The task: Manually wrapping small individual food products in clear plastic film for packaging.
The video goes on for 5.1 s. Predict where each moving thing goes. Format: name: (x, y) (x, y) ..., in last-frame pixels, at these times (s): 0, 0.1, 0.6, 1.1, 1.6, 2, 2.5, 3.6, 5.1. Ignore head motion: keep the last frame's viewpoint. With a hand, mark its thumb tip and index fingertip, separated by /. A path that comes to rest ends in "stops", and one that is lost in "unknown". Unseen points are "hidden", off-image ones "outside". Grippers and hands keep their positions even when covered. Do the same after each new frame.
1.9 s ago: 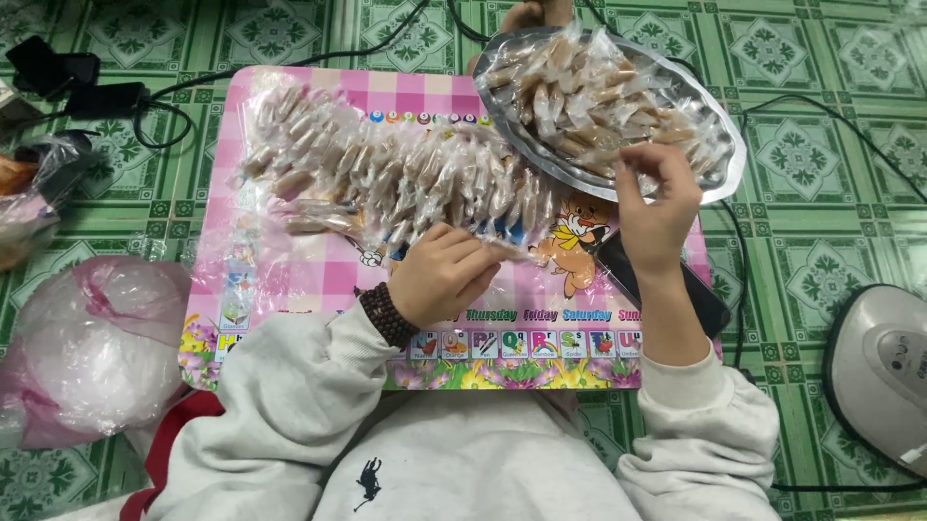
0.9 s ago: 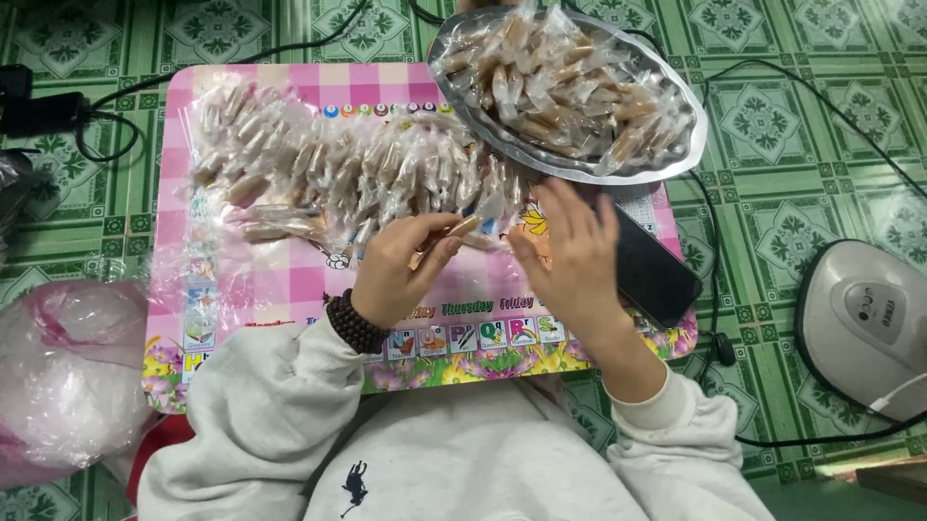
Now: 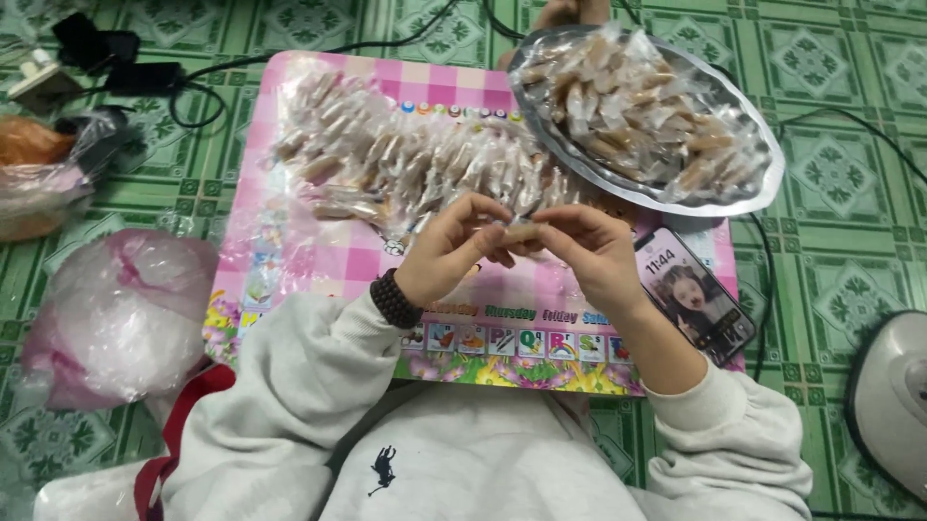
small brown candy stick in clear film: (520, 233) (521, 238) (506, 245) (511, 235) (524, 239) (518, 238) (485, 282) (489, 289) (487, 275)
left hand: (501, 229)/(511, 214) (499, 231)/(511, 226) (488, 216)/(499, 224) (501, 228)/(506, 214) (509, 238)/(523, 224) (504, 231)/(512, 224) (473, 290)/(474, 285) (477, 278)/(490, 253) (475, 269)/(475, 271)
right hand: (542, 233)/(537, 214) (540, 238)/(531, 222) (525, 258)/(526, 240) (521, 242)/(526, 226) (542, 238)/(535, 228) (543, 222)/(523, 223) (509, 314)/(493, 286) (508, 295)/(497, 272) (496, 282)/(494, 276)

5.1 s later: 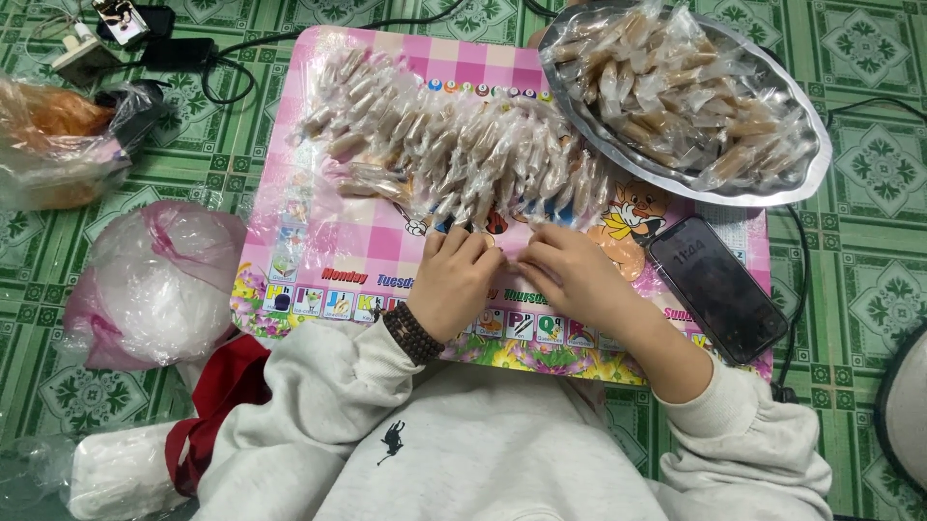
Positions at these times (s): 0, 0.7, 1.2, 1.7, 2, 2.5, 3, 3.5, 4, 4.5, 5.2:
small brown candy stick in clear film: (511, 262) (510, 252) (506, 246) (511, 231) (517, 223) (543, 225) (536, 230) (538, 225) (539, 215) (539, 220) (545, 225)
left hand: (500, 256)/(500, 258) (502, 250)/(499, 245) (495, 248)/(499, 230) (499, 238)/(497, 232) (492, 233)/(498, 236) (528, 229)/(532, 208) (509, 216)/(543, 218) (519, 221)/(542, 193) (503, 202)/(535, 190) (513, 213)/(541, 204) (518, 220)/(524, 212)
right hand: (520, 270)/(519, 264) (519, 261)/(516, 250) (525, 256)/(512, 235) (526, 248)/(517, 233) (540, 240)/(526, 222) (571, 220)/(552, 198) (560, 243)/(544, 212) (556, 236)/(551, 215) (572, 220)/(569, 201) (569, 222)/(561, 208) (570, 209)/(548, 198)

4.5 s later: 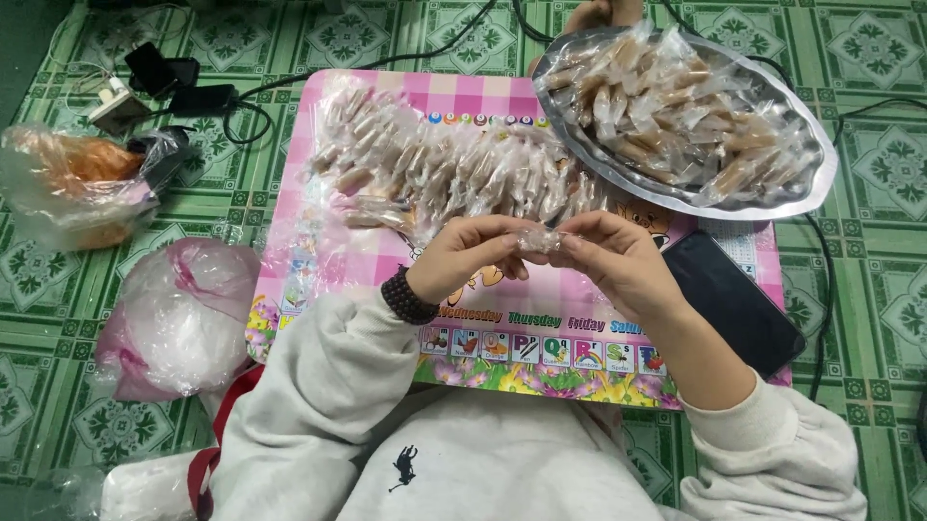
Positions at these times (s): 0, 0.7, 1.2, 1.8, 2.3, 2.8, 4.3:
left hand: (512, 237)/(540, 226) (520, 242)/(526, 234) (524, 260)/(526, 232) (525, 251)/(527, 236) (523, 245)/(523, 223) (543, 288)/(535, 183) (537, 235)/(548, 234)
right hand: (569, 242)/(561, 228) (568, 229)/(547, 219) (556, 252)/(556, 222) (550, 258)/(550, 225) (549, 259)/(546, 231) (562, 240)/(559, 228) (561, 236)/(562, 231)

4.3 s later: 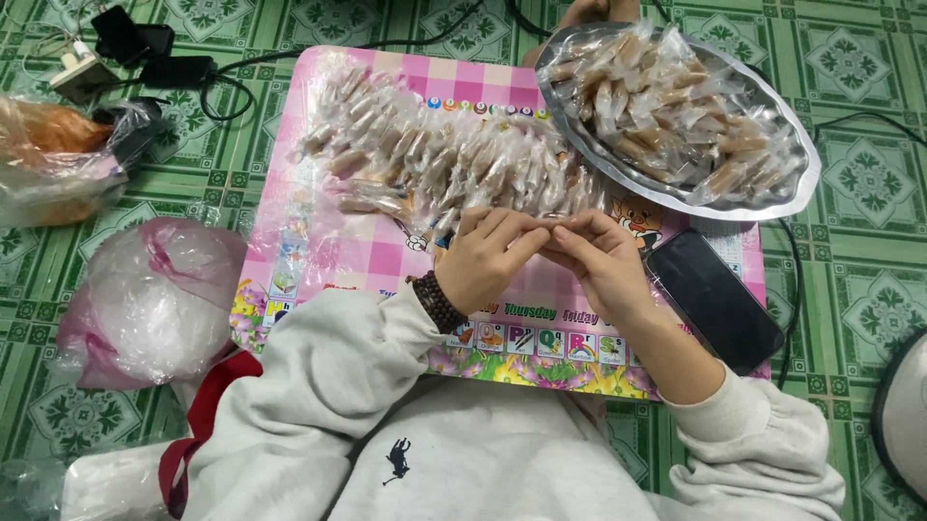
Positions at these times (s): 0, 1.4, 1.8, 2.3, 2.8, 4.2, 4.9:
small brown candy stick in clear film: (552, 232) (534, 208) (524, 210) (537, 223) (547, 243) (539, 249) (551, 252)
left hand: (539, 229)/(550, 228) (525, 216)/(532, 195) (531, 226)/(520, 175) (545, 247)/(540, 183) (565, 272)/(557, 212) (553, 281)/(539, 231) (539, 245)/(554, 245)
right hand: (559, 232)/(560, 227) (548, 257)/(548, 202) (548, 259)/(550, 207) (545, 261)/(549, 211) (564, 238)/(544, 223) (559, 238)/(551, 250) (576, 232)/(564, 243)

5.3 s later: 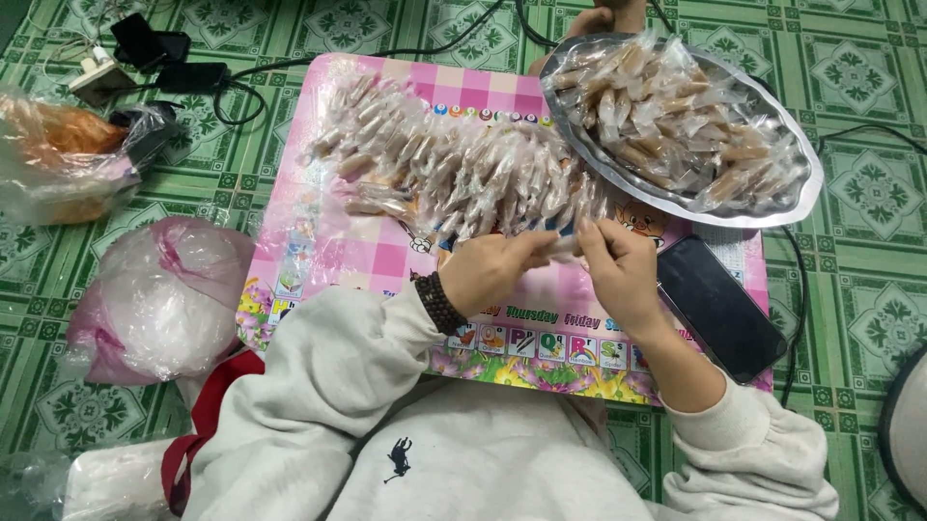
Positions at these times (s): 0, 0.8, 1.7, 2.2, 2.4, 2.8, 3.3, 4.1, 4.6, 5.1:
small brown candy stick in clear film: hidden hidden hidden hidden hidden hidden hidden (582, 206) (547, 227) (541, 223)
left hand: (538, 258)/(550, 232) (543, 254)/(548, 243) (545, 253)/(543, 239) (550, 269)/(554, 239) (543, 259)/(543, 237) (524, 211)/(513, 185) (506, 204)/(521, 167) (541, 236)/(552, 207) (536, 238)/(534, 210) (542, 233)/(533, 196)
right hand: (584, 226)/(575, 257) (587, 220)/(582, 256) (581, 222)/(574, 254) (585, 223)/(578, 256) (580, 220)/(569, 255) (652, 182)/(665, 177) (630, 185)/(654, 168) (593, 212)/(593, 198) (560, 235)/(560, 227) (553, 234)/(551, 223)

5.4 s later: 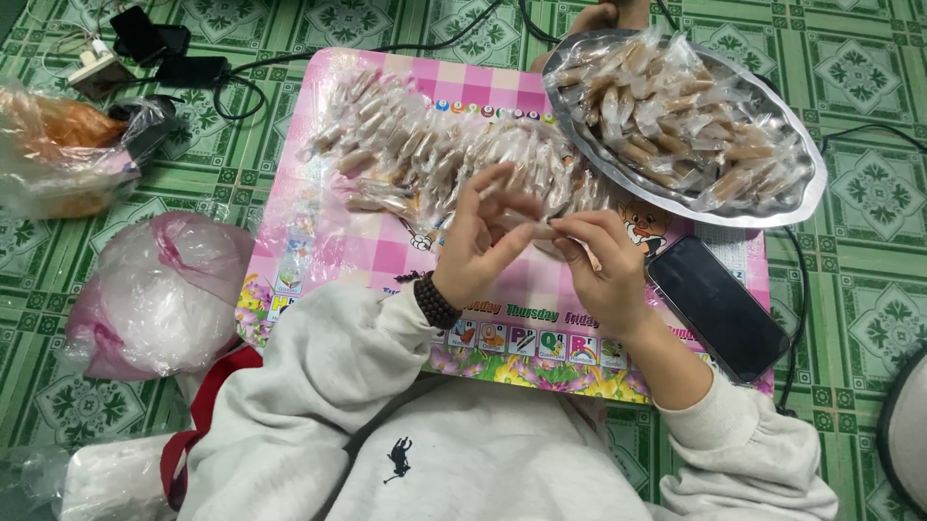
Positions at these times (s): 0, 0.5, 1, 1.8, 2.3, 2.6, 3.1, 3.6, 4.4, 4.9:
small brown candy stick in clear film: (539, 229) (540, 227) (539, 237) (540, 236) (551, 235) (551, 230) (545, 239) (518, 250) (553, 236) (508, 288)
left hand: (532, 229)/(513, 165) (536, 228)/(541, 209) (532, 228)/(534, 227) (543, 245)/(545, 230) (527, 236)/(552, 231) (540, 236)/(552, 229) (534, 242)/(537, 226) (377, 232)/(370, 208) (482, 316)/(480, 311) (507, 330)/(501, 287)
right hand: (558, 235)/(554, 223) (558, 231)/(554, 219) (542, 245)/(543, 229) (540, 250)/(547, 231) (557, 251)/(538, 222) (570, 263)/(543, 213) (551, 250)/(548, 226) (533, 261)/(523, 244) (574, 243)/(571, 223) (520, 293)/(520, 279)

